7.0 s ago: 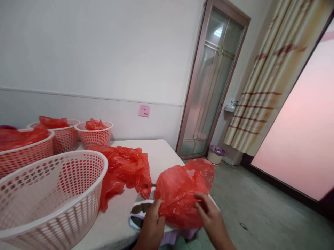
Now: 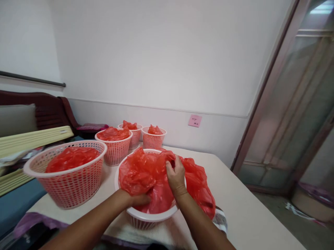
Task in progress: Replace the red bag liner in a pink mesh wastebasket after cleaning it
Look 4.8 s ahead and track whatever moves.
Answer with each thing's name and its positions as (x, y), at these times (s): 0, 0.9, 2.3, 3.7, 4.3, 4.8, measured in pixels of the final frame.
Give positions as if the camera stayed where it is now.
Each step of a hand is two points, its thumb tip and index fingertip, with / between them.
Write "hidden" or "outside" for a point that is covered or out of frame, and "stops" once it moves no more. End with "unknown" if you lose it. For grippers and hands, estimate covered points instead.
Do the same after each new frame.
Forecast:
red plastic bag liner: (148, 179) (141, 170) (121, 162) (140, 150) (140, 144) (141, 141)
pink mesh wastebasket: (149, 205) (143, 192) (136, 186) (143, 174) (140, 165) (142, 161)
left hand: (150, 197)/(151, 189) (135, 176)/(131, 184) (131, 187)/(126, 188) (149, 170)/(144, 171) (148, 161)/(144, 162) (147, 157)/(144, 158)
right hand: (168, 162)/(167, 158) (182, 174)/(179, 167) (204, 220)/(201, 213) (203, 221)/(201, 216) stops

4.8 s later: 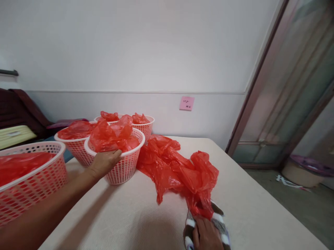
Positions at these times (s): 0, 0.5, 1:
left hand: (121, 156)/(117, 157) (151, 173)/(150, 160) (162, 157)/(160, 153)
right hand: (197, 225)/(194, 218) (197, 225)/(194, 218) (217, 179)/(218, 179)

